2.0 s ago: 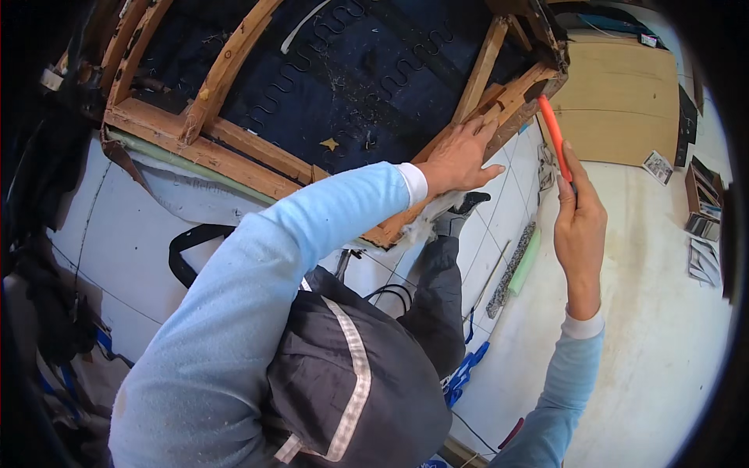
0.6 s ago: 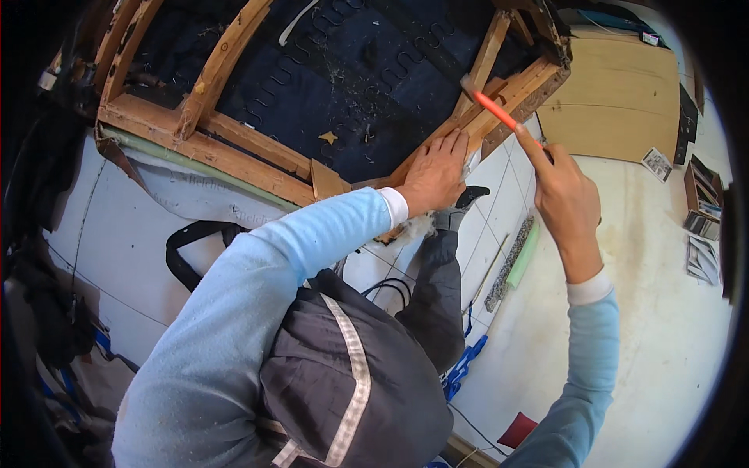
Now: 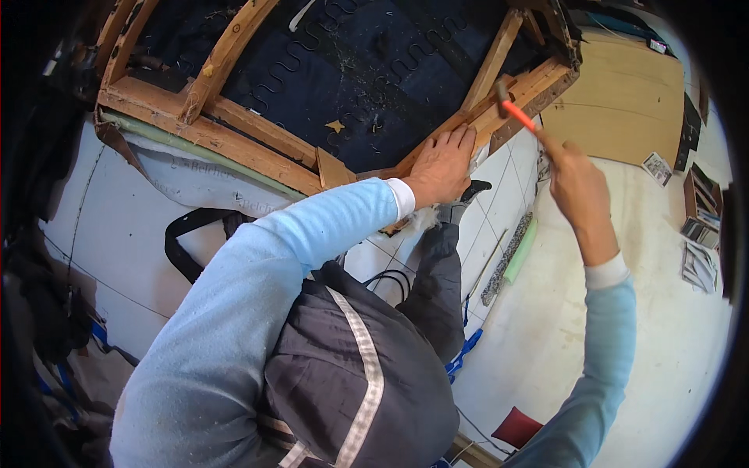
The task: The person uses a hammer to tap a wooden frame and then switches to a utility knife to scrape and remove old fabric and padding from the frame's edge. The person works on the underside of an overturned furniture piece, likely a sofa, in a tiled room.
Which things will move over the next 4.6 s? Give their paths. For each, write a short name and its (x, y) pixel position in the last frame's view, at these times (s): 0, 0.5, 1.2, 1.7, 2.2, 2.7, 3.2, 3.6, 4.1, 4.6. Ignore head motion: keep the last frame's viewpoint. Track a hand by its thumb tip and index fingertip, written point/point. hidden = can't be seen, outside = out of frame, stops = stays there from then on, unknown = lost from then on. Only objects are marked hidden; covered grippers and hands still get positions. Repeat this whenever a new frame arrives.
hammer with orange and black handle: (538, 133) (525, 156) (557, 122) (548, 120) (548, 126) (565, 117) (568, 108) stops
right hand: (565, 159)/(538, 122) (550, 172)/(526, 140) (576, 154)/(554, 113) (571, 154)/(548, 116) (568, 150)/(540, 115) (583, 153)/(565, 110) (581, 140)/(571, 110) (584, 136)/(571, 109) (587, 143)/(567, 102) (587, 137)/(566, 99)

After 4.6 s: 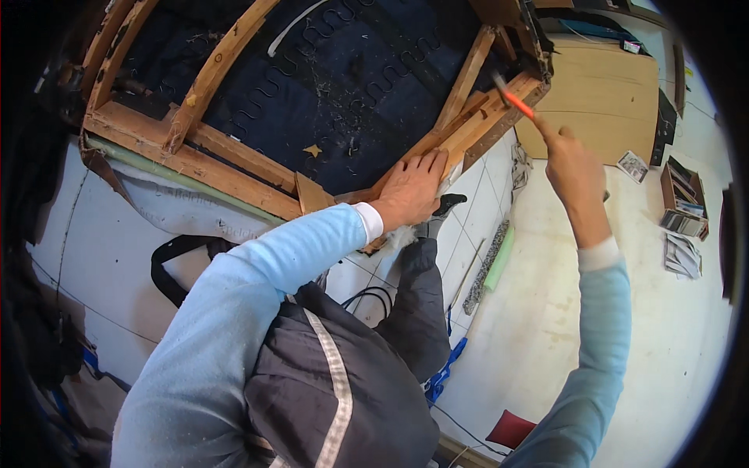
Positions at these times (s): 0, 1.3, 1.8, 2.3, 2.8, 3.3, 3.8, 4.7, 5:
hammer with orange and black handle: (540, 122) (567, 110) (562, 128) (544, 179) (568, 150) (575, 115) (549, 123) (552, 132) (543, 129)
left hand: (437, 200)/(442, 150) (434, 205)/(440, 155) (439, 203)/(442, 150) (530, 134)/(522, 79) (524, 133)/(520, 85) (499, 133)/(523, 106) (498, 129)/(525, 108) (493, 129)/(516, 112) (495, 129)/(517, 113)
right hand: (559, 148)/(537, 113) (576, 130)/(568, 105) (570, 149)/(566, 126) (544, 182)/(544, 171) (566, 161)/(577, 140) (572, 139)/(577, 109) (555, 139)/(553, 113) (553, 151)/(559, 125) (550, 150)/(550, 122)

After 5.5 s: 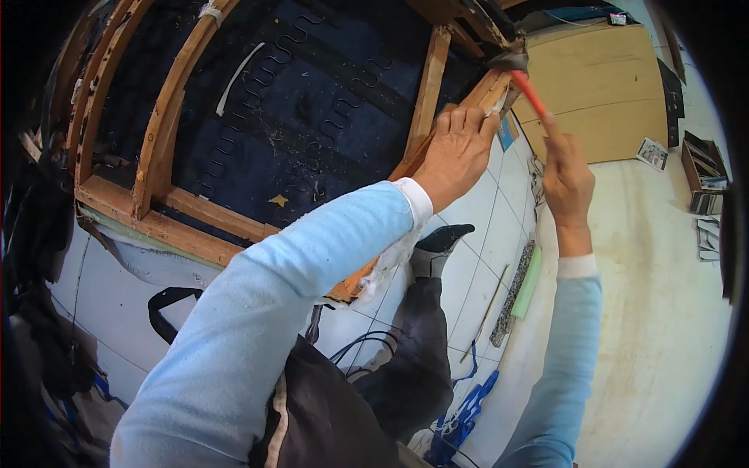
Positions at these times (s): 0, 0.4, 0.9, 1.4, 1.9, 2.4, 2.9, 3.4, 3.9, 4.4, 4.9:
hammer with orange and black handle: (544, 117) (539, 111) (538, 100) (531, 147) (509, 184) (505, 201) (496, 217) (463, 172) (476, 178) (478, 141) (448, 188)
left hand: (475, 141)/(494, 113) (473, 142)/(495, 114) (477, 147)/(483, 108) (459, 201)/(437, 149) (447, 217)/(426, 160) (423, 255)/(404, 195) (419, 245)/(401, 187) (399, 287)/(386, 225) (407, 287)/(387, 228) (398, 299)/(388, 238) (399, 278)/(391, 221)
right hand: (548, 139)/(542, 106) (548, 137)/(542, 104) (548, 137)/(539, 105) (537, 159)/(535, 134) (519, 202)/(515, 176) (512, 221)/(511, 196) (483, 235)/(491, 217) (490, 186)/(456, 161) (506, 187)/(475, 158) (501, 171)/(479, 145) (481, 218)/(453, 190)

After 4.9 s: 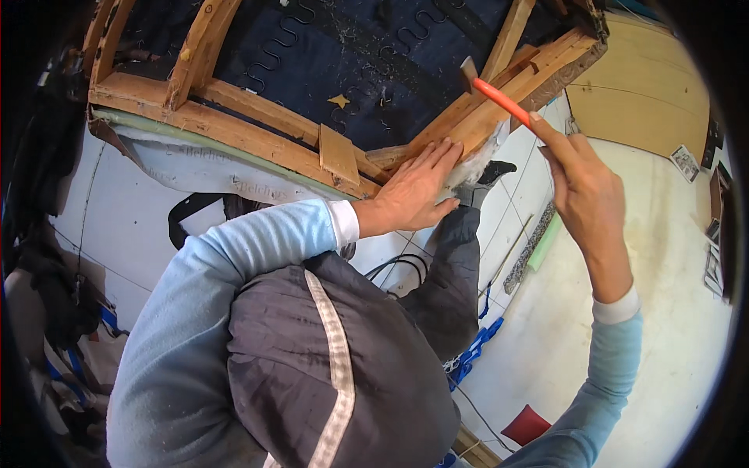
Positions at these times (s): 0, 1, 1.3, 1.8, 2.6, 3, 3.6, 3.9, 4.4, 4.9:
hammer with orange and black handle: (529, 122) (498, 164) (464, 190) (446, 188) (442, 219) (428, 201) (441, 239) (446, 230) (427, 269) (447, 264)
left hand: (452, 202)/(452, 143) (406, 257)/(422, 209) (390, 262)/(404, 221) (380, 286)/(404, 261) (354, 292)/(368, 271) (351, 294)/(365, 271) (361, 286)/(375, 264) (331, 208)/(349, 162) (292, 189)/(305, 149) (279, 181)/(286, 132)
right hand: (555, 159)/(535, 124) (532, 188)/(504, 160) (505, 214)/(474, 182) (489, 213)/(457, 185) (470, 236)/(443, 203) (459, 238)/(436, 200) (450, 252)/(454, 223) (435, 251)/(441, 228) (412, 283)/(414, 269) (429, 273)/(428, 260)

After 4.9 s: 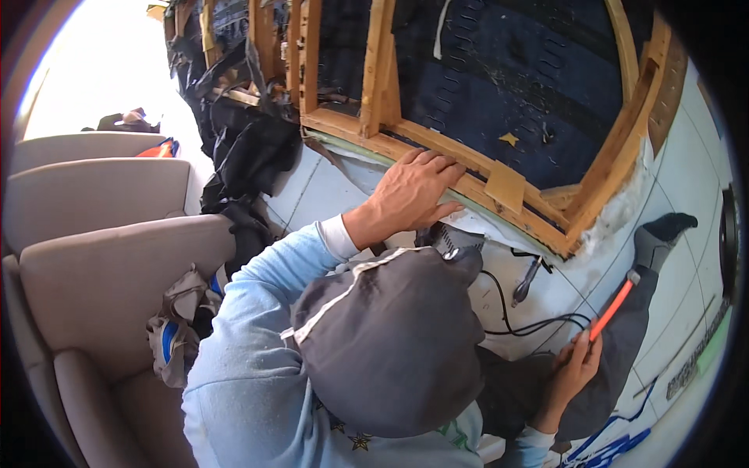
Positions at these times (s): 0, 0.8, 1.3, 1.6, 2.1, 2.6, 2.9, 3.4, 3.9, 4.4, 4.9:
hammer with orange and black handle: (603, 322) (585, 310) (594, 311) stops
dark-handled metal scraping tool: (528, 278) (528, 278) (528, 278) (528, 278) (583, 304) (621, 239) (601, 232) (604, 218) (604, 209) (650, 211) (666, 229)
left hand: (455, 205)/(461, 164) (580, 241)/(587, 198) (607, 196)/(589, 162) (621, 170)/(606, 142) (625, 140)/(614, 104) (631, 150)/(645, 146) (622, 143)/(631, 141) (623, 143)/(635, 141) (619, 151)/(638, 153) (617, 167)/(628, 155) (604, 153)/(596, 134)
right hand: (588, 333)/(593, 319) (574, 310)/(595, 308) (588, 240)/(605, 230) (529, 280)/(544, 277) (554, 307)/(555, 300) (591, 255)/(601, 240) (572, 254)/(581, 239) (575, 237)/(581, 225) (574, 227)/(585, 215) (631, 221)/(643, 206) (661, 180)/(633, 139)

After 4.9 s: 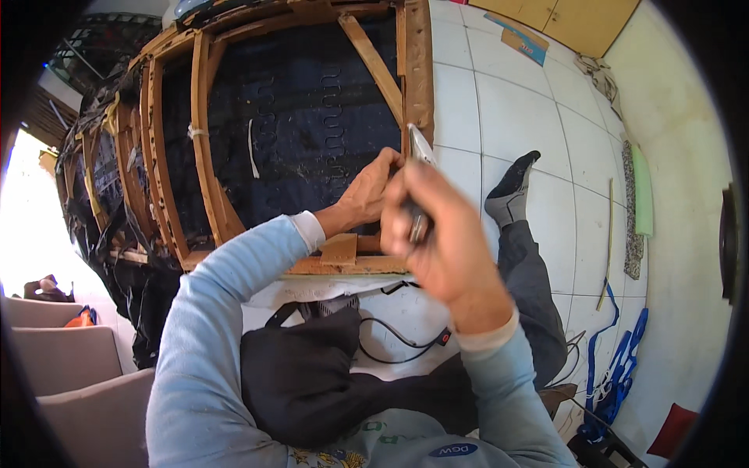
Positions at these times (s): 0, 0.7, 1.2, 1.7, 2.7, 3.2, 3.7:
dark-handled metal scraping tool: (415, 205) (424, 225) (423, 216) (428, 205) (439, 183) (457, 174) (467, 143)
left hand: (404, 174)/(396, 163) (416, 148)/(428, 139) (411, 149)/(420, 142) (410, 149)/(421, 142) (406, 154)/(421, 149) (415, 147)/(427, 137) (399, 123)/(395, 95)
right hand: (412, 172)/(390, 157) (422, 251)/(431, 226) (413, 246)/(426, 220) (420, 231)/(432, 205) (434, 207)/(444, 179) (464, 189)/(463, 161) (482, 161)/(472, 136)

